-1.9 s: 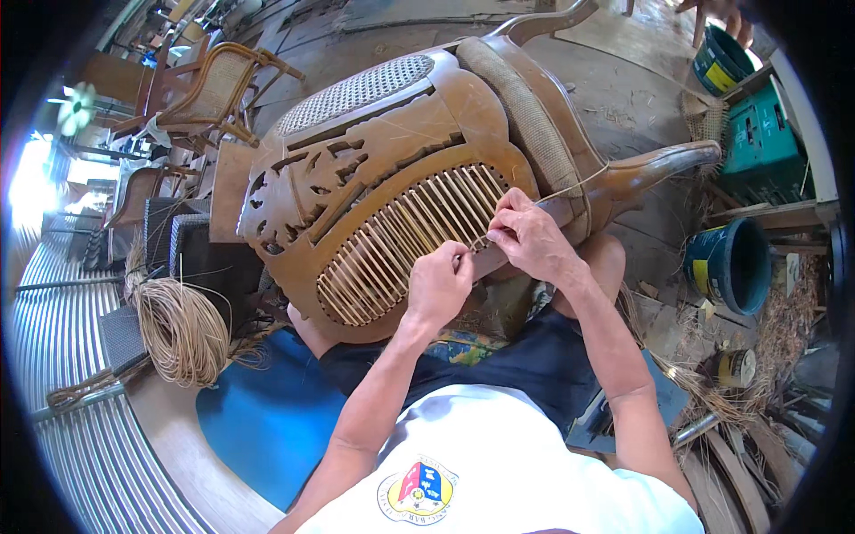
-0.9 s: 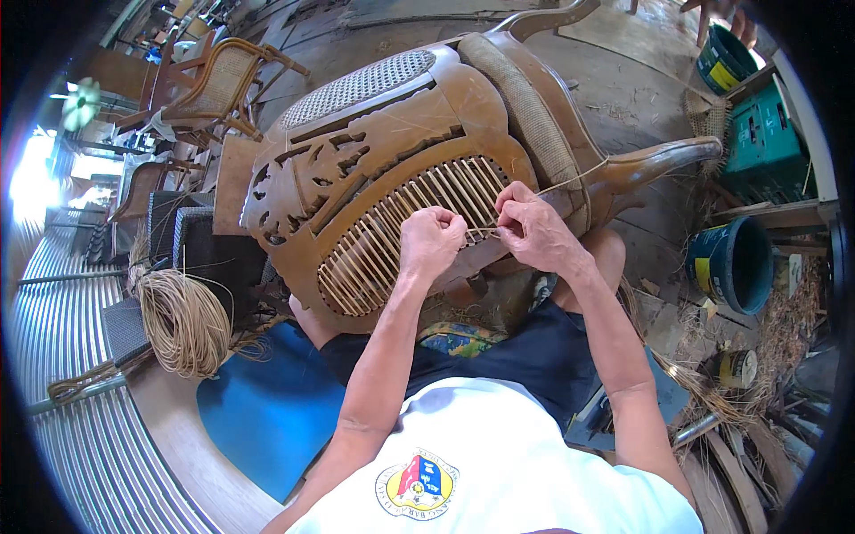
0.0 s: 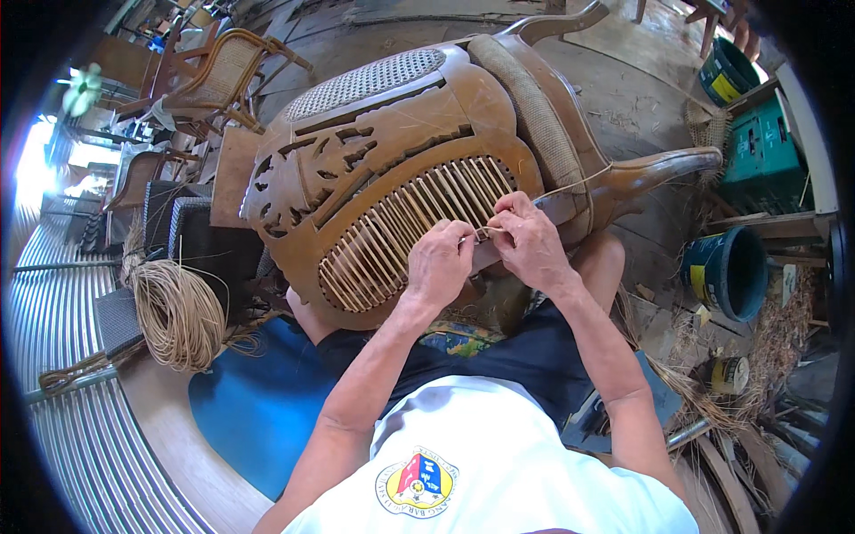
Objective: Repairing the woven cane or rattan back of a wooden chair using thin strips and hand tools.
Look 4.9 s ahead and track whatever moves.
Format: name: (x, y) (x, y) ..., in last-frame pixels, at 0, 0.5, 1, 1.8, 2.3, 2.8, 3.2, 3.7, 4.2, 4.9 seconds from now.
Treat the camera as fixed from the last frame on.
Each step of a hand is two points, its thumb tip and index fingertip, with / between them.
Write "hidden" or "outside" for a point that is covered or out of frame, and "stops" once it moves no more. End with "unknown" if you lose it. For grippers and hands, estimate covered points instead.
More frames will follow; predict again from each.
thin rattan strip: (518, 211) (493, 228) (509, 220) (506, 208) (500, 231) (498, 254) (500, 264) (501, 269) (500, 259) (508, 220)
left hand: (469, 236)/(469, 232) (416, 279)/(413, 282) (416, 273)/(413, 276) (419, 281)/(415, 283) (416, 288)/(414, 289) (416, 295)/(413, 301) (418, 303)/(412, 313) (415, 304)/(409, 314) (418, 299)/(415, 310) (443, 272)/(431, 261)
right hand: (493, 236)/(496, 227) (505, 229)/(496, 225) (545, 231)/(541, 226) (466, 277)/(465, 261) (522, 190)/(523, 173) (591, 113)/(596, 104) (604, 120)/(603, 118) (607, 121)/(601, 124) (610, 119)/(605, 124) (575, 121)/(581, 112)

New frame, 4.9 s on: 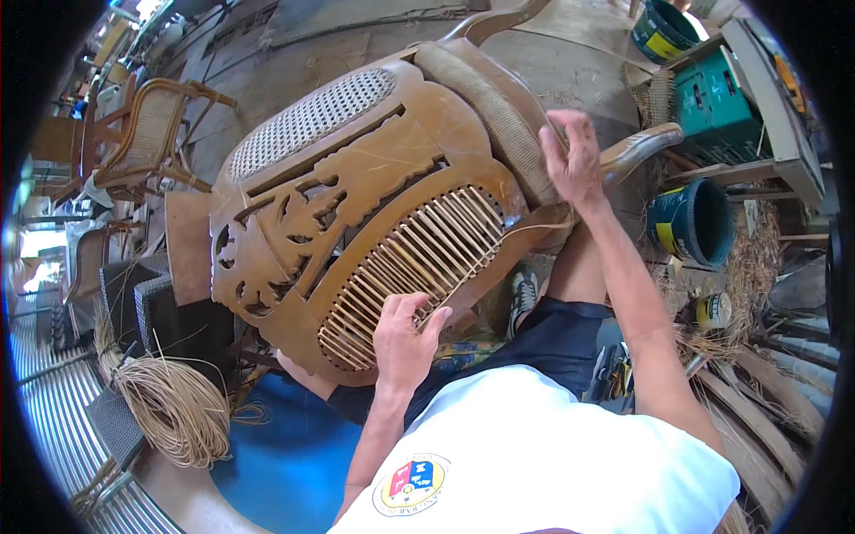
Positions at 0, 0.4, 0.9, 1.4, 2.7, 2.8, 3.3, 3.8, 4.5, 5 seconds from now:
thin rattan strip: (496, 246) (510, 234) (513, 227) (507, 226) (502, 235) (502, 237) (498, 234) (502, 232) (504, 227) (503, 243)
left hand: (444, 311)/(428, 303) (448, 302)/(440, 299) (442, 295)/(433, 299) (435, 303)/(425, 311) (419, 322)/(412, 331) (420, 320)/(413, 331) (419, 319)/(412, 328) (417, 319)/(413, 325) (415, 314)/(410, 319) (419, 323)/(414, 327)
right hand: (548, 131)/(552, 120) (530, 233)/(538, 215) (526, 219)/(534, 212) (522, 215)/(530, 207) (524, 214)/(538, 204) (527, 212)/(539, 202) (524, 210)/(536, 200) (526, 208)/(541, 199) (527, 207)/(542, 198) (526, 220)/(541, 210)

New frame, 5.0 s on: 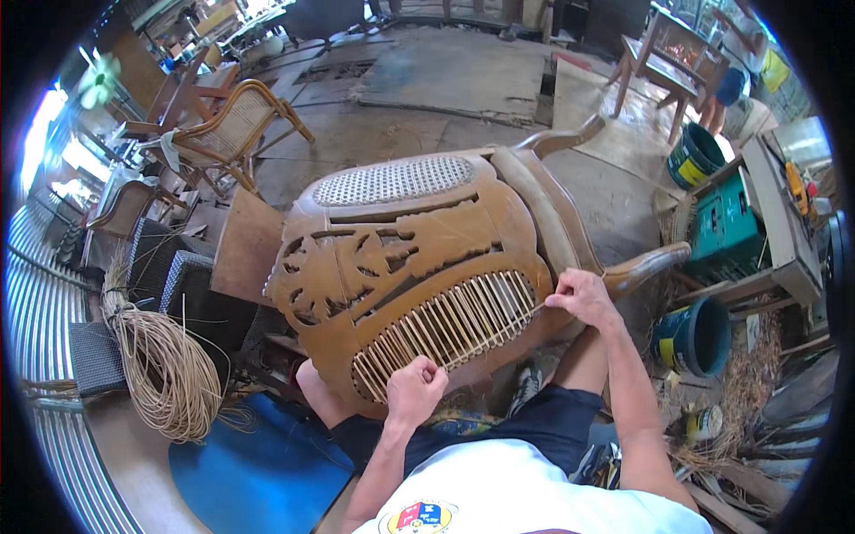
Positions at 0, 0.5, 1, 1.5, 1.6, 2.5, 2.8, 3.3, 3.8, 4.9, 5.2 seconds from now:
left hand: (441, 370)/(435, 374) (438, 361)/(435, 367) (435, 363)/(432, 370) (435, 369)/(431, 375) (433, 368)/(429, 375) (428, 365)/(422, 372) (429, 365)/(423, 372) (432, 367)/(424, 373) (439, 376)/(432, 381) (433, 374)/(426, 377) (478, 369)/(467, 368)
right hand: (550, 302)/(563, 296) (550, 291)/(564, 287) (548, 295)/(562, 289) (546, 296)/(560, 291) (545, 296)/(560, 291) (541, 296)/(554, 291) (542, 298)/(556, 291) (542, 298)/(556, 291) (547, 304)/(562, 299) (558, 294)/(568, 278) (517, 322)/(504, 307)

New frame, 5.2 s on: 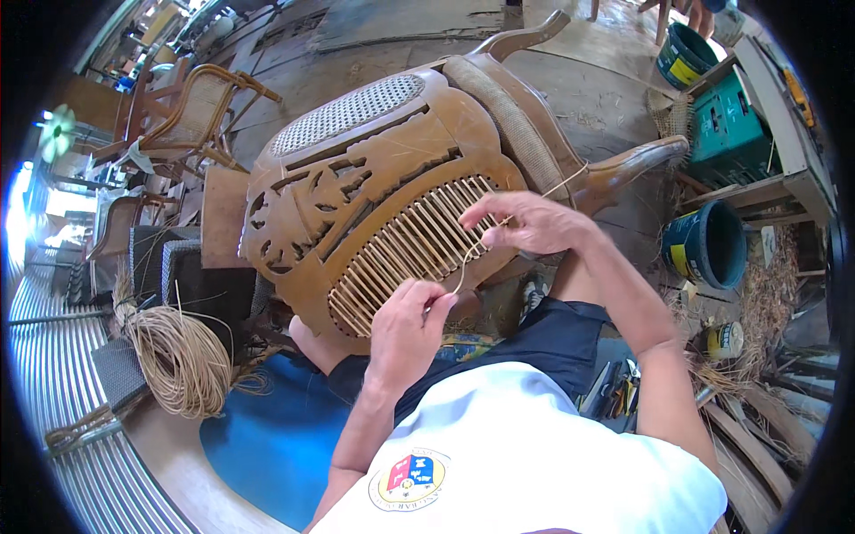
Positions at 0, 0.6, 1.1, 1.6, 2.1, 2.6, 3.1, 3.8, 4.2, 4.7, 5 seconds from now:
left hand: (448, 295)/(437, 295) (448, 232)/(448, 239) (447, 223)/(441, 229) (446, 226)/(446, 234) (446, 226)/(446, 233) (446, 234)/(439, 240) (445, 236)/(443, 243) (444, 239)/(437, 242) (451, 242)/(448, 236) (452, 253)/(447, 249) (446, 237)/(439, 241)
right hand: (486, 239)/(472, 224) (495, 209)/(493, 205) (488, 234)/(491, 230) (492, 229)/(496, 227) (490, 235)/(493, 234) (488, 238)/(493, 237) (486, 240)/(489, 239) (486, 236)/(487, 236) (490, 240)/(493, 240) (486, 240)/(491, 239) (484, 242)/(487, 239)

